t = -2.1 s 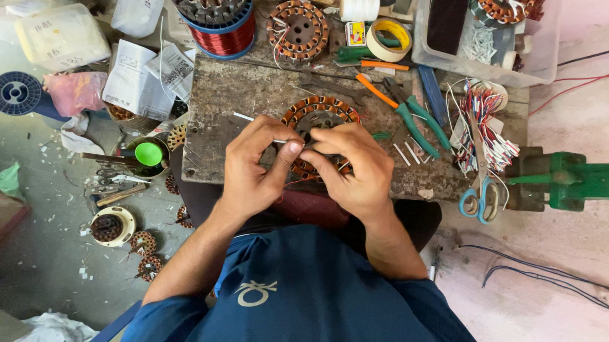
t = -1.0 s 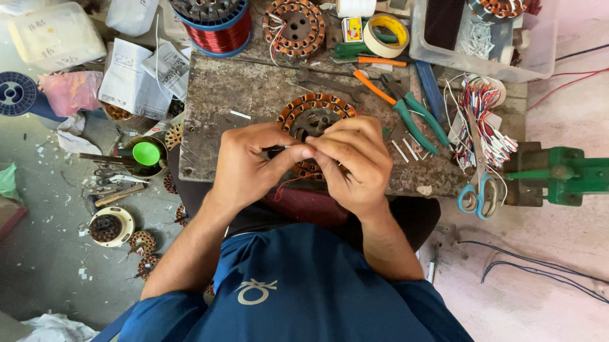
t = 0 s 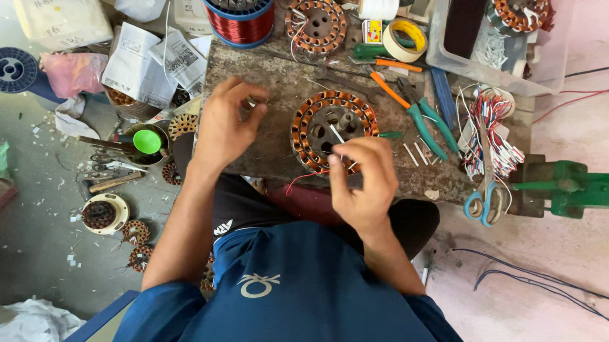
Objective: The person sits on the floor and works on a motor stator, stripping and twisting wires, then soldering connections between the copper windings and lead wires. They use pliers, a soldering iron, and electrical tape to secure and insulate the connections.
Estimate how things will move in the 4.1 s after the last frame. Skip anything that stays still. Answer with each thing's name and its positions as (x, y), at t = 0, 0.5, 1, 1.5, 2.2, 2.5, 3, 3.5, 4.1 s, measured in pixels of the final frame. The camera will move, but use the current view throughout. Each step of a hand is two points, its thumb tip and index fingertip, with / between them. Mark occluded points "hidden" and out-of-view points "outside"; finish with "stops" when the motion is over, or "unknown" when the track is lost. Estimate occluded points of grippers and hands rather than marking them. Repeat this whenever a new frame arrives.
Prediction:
white insulating sleeve: (252, 102) (260, 115) (248, 117) (263, 131) (264, 137) (264, 138) (265, 138) hidden hidden
black lead wire: hidden hidden hidden (278, 134) (280, 135) (280, 135) (282, 135) (285, 141) (288, 144)
left hand: (265, 110)/(265, 97) (254, 116)/(255, 111) (247, 121)/(255, 115) (262, 130)/(263, 129) (263, 135)/(266, 137) (264, 137)/(267, 139) (264, 136)/(267, 138) (279, 145)/(279, 142) (284, 144)/(283, 142)
right hand: (332, 153)/(338, 145) (279, 166)/(277, 158) (281, 165)/(273, 159) (290, 137)/(290, 125) (296, 134)/(297, 129) (297, 135)/(298, 129) (296, 135)/(297, 129) (290, 142)/(287, 137) (293, 154)/(295, 139)

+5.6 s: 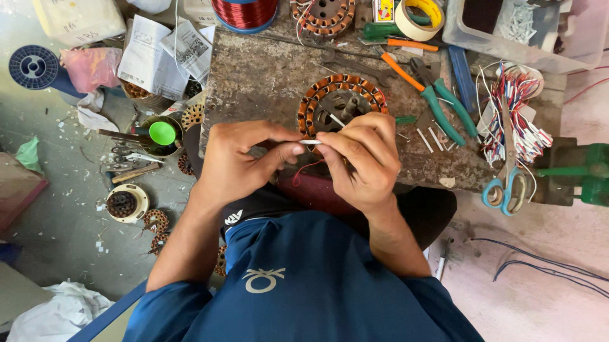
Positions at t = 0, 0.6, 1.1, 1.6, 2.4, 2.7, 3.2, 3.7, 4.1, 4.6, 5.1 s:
white insulating sleeve: (308, 142) (335, 136) stops
white insulating sleeve: (435, 139) (435, 139) (440, 137) (414, 166) (365, 201) (349, 192) (322, 164) (314, 154) (317, 157) (325, 160) (325, 153)
red lead wire: hidden (398, 117) (398, 117) (398, 117) (398, 117) (398, 117) (375, 93) (341, 167) (336, 167) (335, 159) (339, 153)
red lead wire: (301, 169) (301, 169) (320, 165) (311, 166) (299, 166) stops
left hand: (300, 150)/(297, 141) (258, 100)/(249, 88) (320, 171)/(305, 162) (366, 204)/(364, 175) (351, 203)/(365, 192) (345, 195)/(348, 186) (318, 167)/(323, 156) (311, 153)/(313, 149) (315, 157)/(316, 153) (324, 161)/(323, 154) (324, 153)/(323, 147)
right hand: (316, 142)/(322, 133) (358, 143)/(367, 128) (435, 154)/(441, 148) (427, 173)/(436, 169) (369, 197)/(377, 191) (398, 113)/(405, 110) (393, 110)/(394, 93) (354, 176)/(359, 166) (351, 167)/(356, 161) (337, 157)/(346, 153) (342, 153)/(350, 144)

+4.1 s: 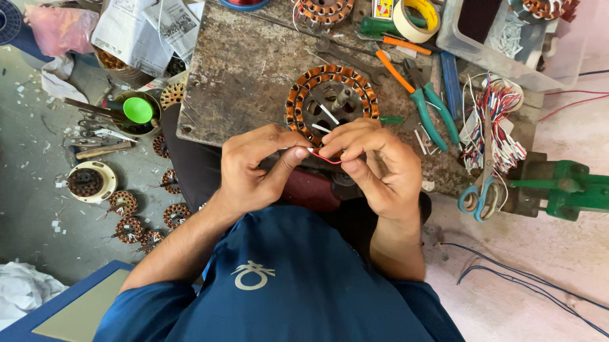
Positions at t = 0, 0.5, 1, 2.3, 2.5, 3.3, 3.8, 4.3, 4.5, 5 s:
white insulating sleeve: (307, 149) (316, 153) (317, 146) (342, 130) (348, 128) (367, 113) (354, 123) stops
white insulating sleeve: (421, 142) (421, 142) (421, 142) (421, 142) (421, 142) (421, 142) (426, 136) (434, 137) (387, 156) hidden
red lead wire: (328, 160) (327, 152) (332, 146) (321, 129) (332, 118) (371, 87) (336, 88) stops
left hand: (306, 149)/(307, 145) (314, 154)/(314, 147) (315, 146)/(315, 139) (311, 132)/(311, 122) (330, 106)/(331, 101) (379, 74)/(387, 62) (309, 118)/(293, 108) (274, 156)/(272, 150) (276, 154)/(274, 146) (279, 164)/(279, 157)
right hand: (342, 162)/(347, 156) (329, 151)/(338, 147) (334, 147)/(343, 138) (361, 130)/(368, 123) (362, 130)/(368, 124) (373, 127)/(381, 121) (427, 149)/(437, 144) (441, 142)/(447, 142) (403, 163)/(407, 157) (283, 161)/(290, 149)

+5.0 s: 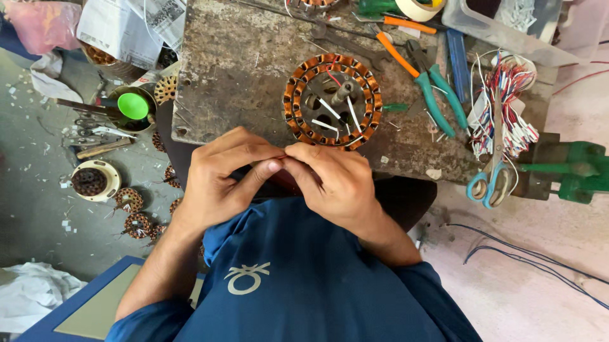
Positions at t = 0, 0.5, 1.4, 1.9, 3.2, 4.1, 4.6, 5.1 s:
white insulating sleeve: hidden hidden (287, 167) (278, 149) (287, 156) (290, 161) (287, 160) (281, 159)
red lead wire: (284, 155) (289, 153) (294, 154) (296, 156) (296, 160) (296, 162) (296, 163) (257, 157)
left hand: (279, 163)/(279, 155) (262, 155)/(262, 147) (276, 170)/(275, 161) (269, 156)/(265, 149) (278, 163)/(276, 156) (282, 165)/(278, 158) (278, 163)/(276, 157) (271, 168)/(264, 151)
right hand: (283, 160)/(289, 147) (309, 157)/(313, 155) (298, 169)/(294, 159) (304, 161)/(311, 153) (295, 165)/(302, 153) (295, 163)/(302, 150) (302, 161)/(303, 155) (296, 166)/(297, 153)

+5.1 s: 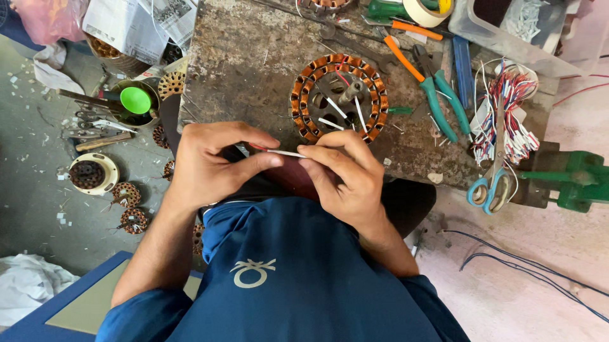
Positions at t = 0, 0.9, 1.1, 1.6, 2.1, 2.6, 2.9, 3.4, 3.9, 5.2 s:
white insulating sleeve: (361, 114) (361, 114) (361, 114) (370, 125) (370, 133) (372, 176) (386, 186) (370, 195) (365, 204) (362, 170)
white insulating sleeve: (286, 153) (268, 139) (285, 150) (288, 136) (291, 113) (332, 120) (338, 152) (340, 145) hidden hidden
red lead wire: (342, 76) (342, 76) (340, 72) (381, 68) (366, 149) (390, 198) (417, 208) (393, 225) (377, 232) (372, 192)
red lead wire: (264, 149) (239, 135) (258, 144) (273, 117) (280, 88) (344, 125) (351, 148) (353, 141) (352, 139) (353, 149)
black lead wire: hidden hidden hidden hidden hidden (337, 128) (338, 143) (338, 143) (338, 143) hidden
left hand: (277, 160)/(271, 142) (205, 93)/(208, 93) (249, 108)/(233, 107) (254, 94)/(254, 76) (274, 54)/(278, 43) (301, 127)/(305, 121) (332, 160)/(324, 166) (329, 162)/(324, 155) (339, 179)/(334, 165) (356, 185)/(364, 185)
right hand: (303, 159)/(305, 146) (374, 78)/(380, 57) (348, 64)/(334, 59) (383, 94)/(408, 64) (384, 152)/(383, 146) (432, 208)/(428, 208) (431, 226)/(429, 223) (407, 248)/(406, 241) (394, 254)/(393, 244) (380, 207)/(388, 208)

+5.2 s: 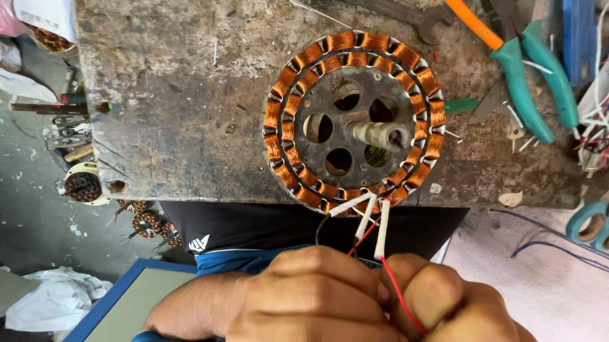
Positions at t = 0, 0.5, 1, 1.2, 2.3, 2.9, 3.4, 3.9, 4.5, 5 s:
white insulating sleeve: (383, 229) (381, 238) (392, 237) (399, 239) (447, 204) (438, 207) (440, 219) (436, 188) (441, 183) (457, 189)
red lead wire: (400, 296) (393, 296) (408, 294) (416, 296) (515, 243) (501, 247) (497, 260) (496, 212) (507, 206) (534, 214)
red lead wire: (363, 239) (363, 240) (369, 235) (373, 238) hidden hidden (372, 261) (378, 242) stops
black lead wire: hidden hidden hidden hidden (377, 271) (366, 276) (368, 285) (418, 260) (434, 261) (442, 270)
left hand: (368, 339)/(385, 330) (334, 303)/(336, 321) (365, 319)/(362, 322) (380, 324)/(376, 321) unknown
right hand: outside outside/(435, 337) outside outside (511, 303)/(477, 307) (491, 309)/(471, 306) (492, 324)/(486, 319) (464, 337)/(473, 317) (479, 327)/(492, 295) outside/(522, 315)

